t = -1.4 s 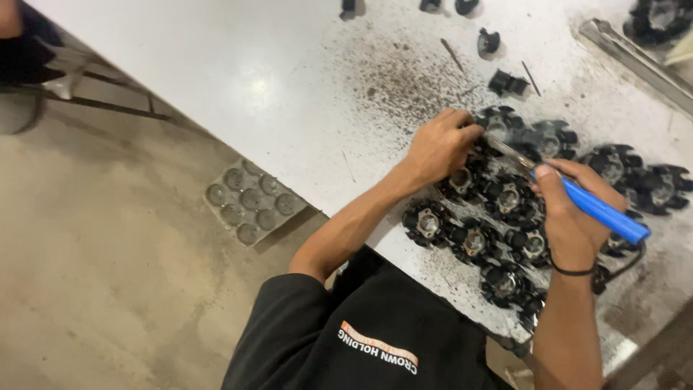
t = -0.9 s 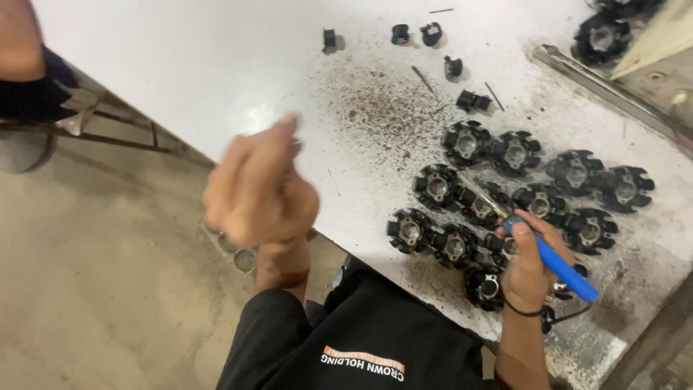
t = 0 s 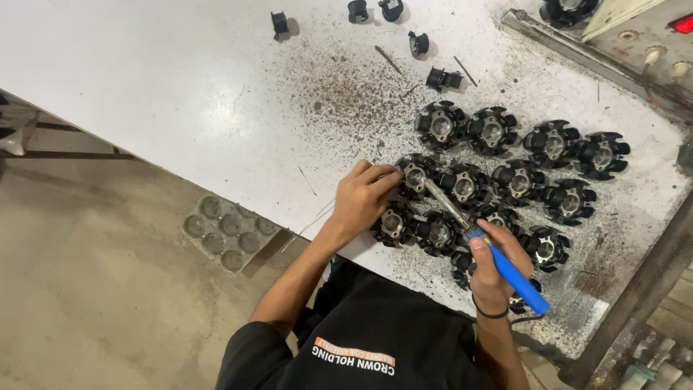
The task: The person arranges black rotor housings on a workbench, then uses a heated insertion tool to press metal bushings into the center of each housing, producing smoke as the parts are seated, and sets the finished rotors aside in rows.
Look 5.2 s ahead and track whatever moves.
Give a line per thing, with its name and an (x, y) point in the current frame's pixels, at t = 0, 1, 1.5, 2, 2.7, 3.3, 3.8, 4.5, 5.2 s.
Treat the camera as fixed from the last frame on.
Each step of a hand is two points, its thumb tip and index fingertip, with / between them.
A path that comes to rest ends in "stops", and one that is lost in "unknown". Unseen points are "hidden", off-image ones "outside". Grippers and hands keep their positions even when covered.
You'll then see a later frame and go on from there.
blue-handled soldering iron: (487, 247) (484, 244) (477, 239) (475, 244) (468, 240) (449, 301) (443, 294) (494, 263) (517, 173)
thin solder wire: (319, 216) (324, 216) (316, 219) (316, 219) (319, 225) (306, 252) (302, 237) (320, 210) (337, 184)
left hand: (387, 185)/(398, 174) (398, 187)/(402, 176) (384, 186)/(393, 170) (387, 188)/(392, 177) (395, 197)/(399, 184) (360, 242)/(369, 228) (363, 242)/(371, 230) (328, 201)/(335, 198) (417, 139)/(423, 128)
right hand: (477, 240)/(484, 223) (470, 236)/(477, 220) (463, 233)/(472, 217) (462, 239)/(470, 224) (452, 232)/(461, 214) (437, 298)/(443, 281) (428, 290)/(436, 272) (485, 260)/(490, 241) (503, 172)/(507, 157)

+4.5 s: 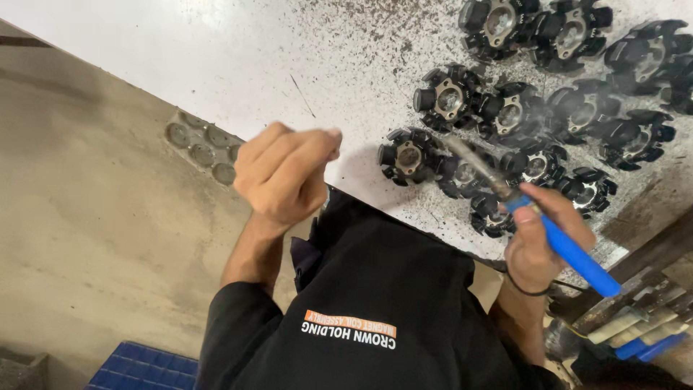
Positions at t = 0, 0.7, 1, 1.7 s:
blue-handled soldering iron: (533, 216) (595, 99) (604, 90) (636, 258)
thin solder wire: (319, 135) (342, 100) (339, 102) (325, 108)
left hand: (331, 130)/(342, 130) (458, 37)/(472, 19) (460, 39)/(471, 22) (413, 28)/(426, 16)
right hand: (523, 212)/(533, 188) (575, 96)/(585, 72) (571, 87)/(584, 63) (625, 243)/(647, 227)

